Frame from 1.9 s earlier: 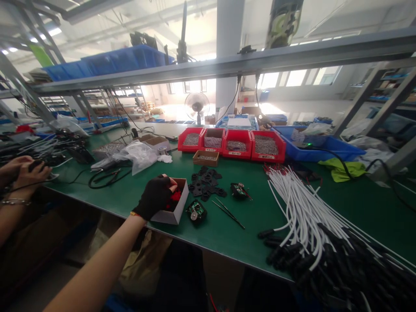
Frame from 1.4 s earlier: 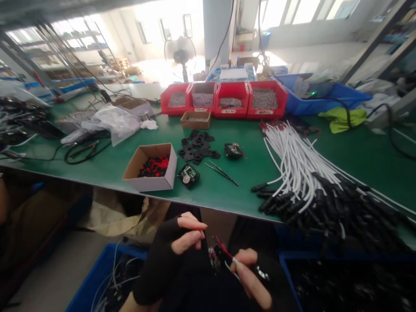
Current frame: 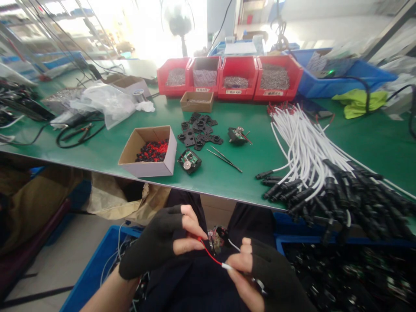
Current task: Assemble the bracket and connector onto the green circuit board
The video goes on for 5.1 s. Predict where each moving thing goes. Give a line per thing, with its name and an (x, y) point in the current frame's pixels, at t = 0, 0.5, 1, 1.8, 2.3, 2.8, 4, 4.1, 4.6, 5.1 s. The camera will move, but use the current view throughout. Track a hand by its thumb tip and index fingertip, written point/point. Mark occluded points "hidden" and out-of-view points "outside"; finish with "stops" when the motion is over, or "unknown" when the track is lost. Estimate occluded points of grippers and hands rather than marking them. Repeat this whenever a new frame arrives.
white cable with red wires and black connector: (226, 266) (227, 261) (227, 255) (221, 237) (219, 237) (218, 232) (219, 237) (220, 236) (219, 230) (221, 221)
silver open-end wrench: (259, 285) (258, 277) (256, 269) (245, 251) (240, 255) (240, 252) (242, 258) (242, 258) (243, 253) (244, 242)
left hand: (206, 245)/(207, 245) (209, 245)/(210, 242) (209, 245)/(208, 246) (220, 229)/(226, 240) (218, 228)/(221, 236) (222, 232)/(226, 234) (223, 231)/(222, 243) (225, 232)/(223, 244) (224, 229)/(224, 233) (223, 221)/(220, 226)
right hand: (231, 261)/(226, 275) (236, 260)/(230, 267) (235, 250)/(233, 267) (218, 239)/(213, 233) (217, 241)/(211, 240) (216, 240)/(211, 233) (210, 225)/(210, 242) (214, 221)/(208, 241) (210, 225)/(208, 237) (210, 222)/(220, 227)

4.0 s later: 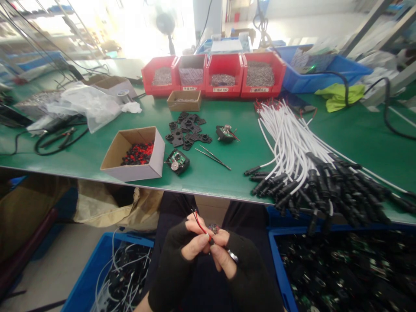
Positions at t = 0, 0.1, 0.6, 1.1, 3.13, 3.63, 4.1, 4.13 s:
white cable with red wires and black connector: (209, 237) (209, 236) (208, 230) (210, 221) hidden (227, 180) stops
silver open-end wrench: (233, 256) (233, 256) (234, 251) (233, 240) hidden (243, 199) stops
left hand: (211, 232)/(210, 244) (213, 233)/(210, 245) (212, 230)/(211, 233) (211, 222)/(209, 226) unknown
right hand: (201, 225)/(202, 243) (204, 222)/(200, 242) (201, 225)/(199, 237) (199, 223)/(209, 227) unknown

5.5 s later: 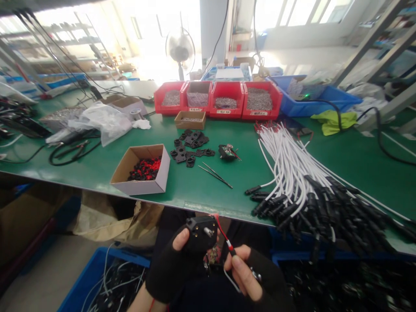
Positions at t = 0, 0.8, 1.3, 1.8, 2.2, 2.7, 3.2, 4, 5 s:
white cable with red wires and black connector: (229, 245) hidden hidden (216, 265) (216, 265) (221, 256) (219, 259) (216, 260) (219, 267)
green circuit board in black housing: (202, 234) (197, 237) (197, 237) (205, 248) (202, 249) (203, 246) (202, 247) (197, 249) (201, 252)
silver open-end wrench: (255, 275) hidden hidden (246, 290) (241, 286) (240, 281) (243, 281) (241, 290) (239, 293)
small red sealing ring: (233, 252) hidden hidden (215, 264) (216, 264) hidden hidden hidden hidden
left hand: (188, 227)/(207, 223) (186, 223)/(216, 222) (189, 229)/(209, 220) (210, 258)/(218, 223) (217, 267)/(217, 221) (209, 260)/(206, 214) (214, 254)/(215, 223) (210, 255)/(212, 223) (207, 259)/(212, 229)

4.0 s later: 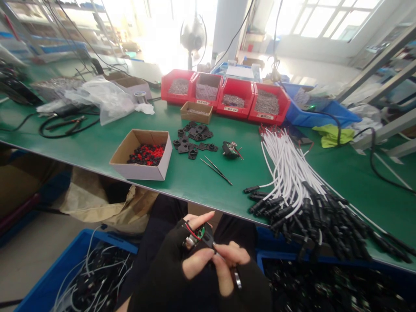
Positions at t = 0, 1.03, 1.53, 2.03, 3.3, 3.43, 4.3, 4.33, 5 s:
white cable with red wires and black connector: (214, 250) (214, 257) (211, 264) hidden (215, 270) (210, 266) (216, 272) (216, 271) (212, 267)
green circuit board in black housing: (199, 237) (201, 241) (204, 250) (199, 252) (201, 256) (196, 253) (200, 261) (199, 259) (198, 255)
silver open-end wrench: (237, 279) (230, 283) hidden hidden hidden hidden hidden hidden (228, 276)
left hand: (208, 245)/(213, 214) (203, 248)/(211, 221) (213, 258)/(220, 225) (223, 288)/(209, 217) (223, 283)/(213, 231) (222, 282)/(210, 227) (221, 291)/(212, 233) (221, 291)/(212, 233) (221, 283)/(211, 228)
right hand: (218, 249)/(212, 248) (216, 258)/(208, 254) (211, 263)/(214, 251) (200, 257)/(204, 244) (202, 262)/(203, 251) (198, 267)/(202, 249) (195, 265)/(198, 251) (195, 265)/(198, 251) (211, 260)/(197, 254)

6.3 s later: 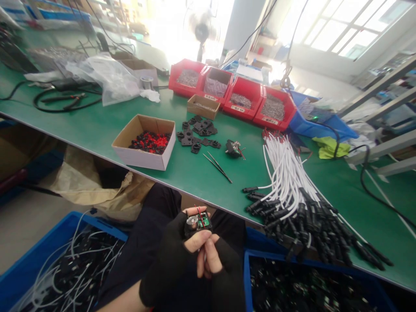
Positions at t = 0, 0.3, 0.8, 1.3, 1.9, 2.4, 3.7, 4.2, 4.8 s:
white cable with red wires and black connector: (203, 225) (202, 242) (199, 241) (204, 245) (209, 243) (205, 249) (198, 266) (200, 258) (203, 249)
green circuit board in black housing: (198, 224) (195, 219) (194, 220) (198, 222) (198, 229) (197, 223) (195, 228) (199, 241) (195, 225)
silver open-end wrench: hidden hidden hidden hidden (228, 270) (227, 261) (222, 252) (251, 257) (255, 281)
left hand: (209, 227)/(205, 211) (202, 211)/(201, 207) (199, 208)/(202, 208) (203, 214)/(203, 211) (207, 222)/(203, 212) (205, 220)/(202, 211) (207, 228)/(203, 214) (215, 248)/(205, 216) (206, 216)/(204, 214)
right hand: (207, 240)/(195, 253) (228, 232)/(217, 224) (205, 284)/(203, 289) (240, 265)/(225, 260) (215, 243)/(212, 239) (211, 240)/(207, 243) (200, 245)/(203, 233) (265, 249)/(239, 247) (249, 273)/(233, 270)

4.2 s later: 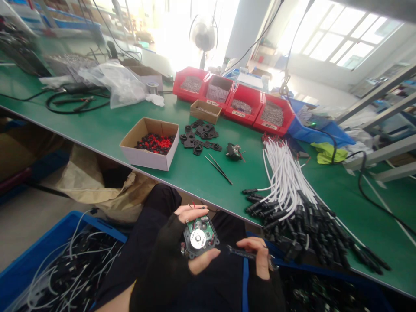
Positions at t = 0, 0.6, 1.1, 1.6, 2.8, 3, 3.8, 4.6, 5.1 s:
white cable with red wires and black connector: (201, 254) (204, 244) (197, 247) (198, 250) (200, 253) (205, 253) (199, 248) (217, 255) (214, 255)
green circuit board in black housing: (200, 237) (197, 222) (195, 221) (196, 223) (196, 226) (196, 229) (195, 222) (209, 245) (204, 245)
silver open-end wrench: (250, 255) (253, 274) (226, 281) (232, 277) (230, 281) (248, 252) (241, 279) (248, 250) (251, 238)
left hand: (216, 243)/(206, 214) (208, 213)/(206, 213) (208, 218)/(200, 207) (210, 222)/(202, 211) (211, 224)/(202, 212) (212, 226)/(205, 216) (209, 219)/(203, 209) (231, 279)/(224, 227) (222, 267)/(214, 222)
right hand: (264, 247)/(238, 246) (248, 265)/(232, 264) (210, 259)/(204, 260) (217, 257)/(211, 269) (219, 259)/(209, 268) (236, 240)/(220, 254) (221, 260)/(208, 267) (222, 225)/(208, 227) (263, 231)/(245, 242)

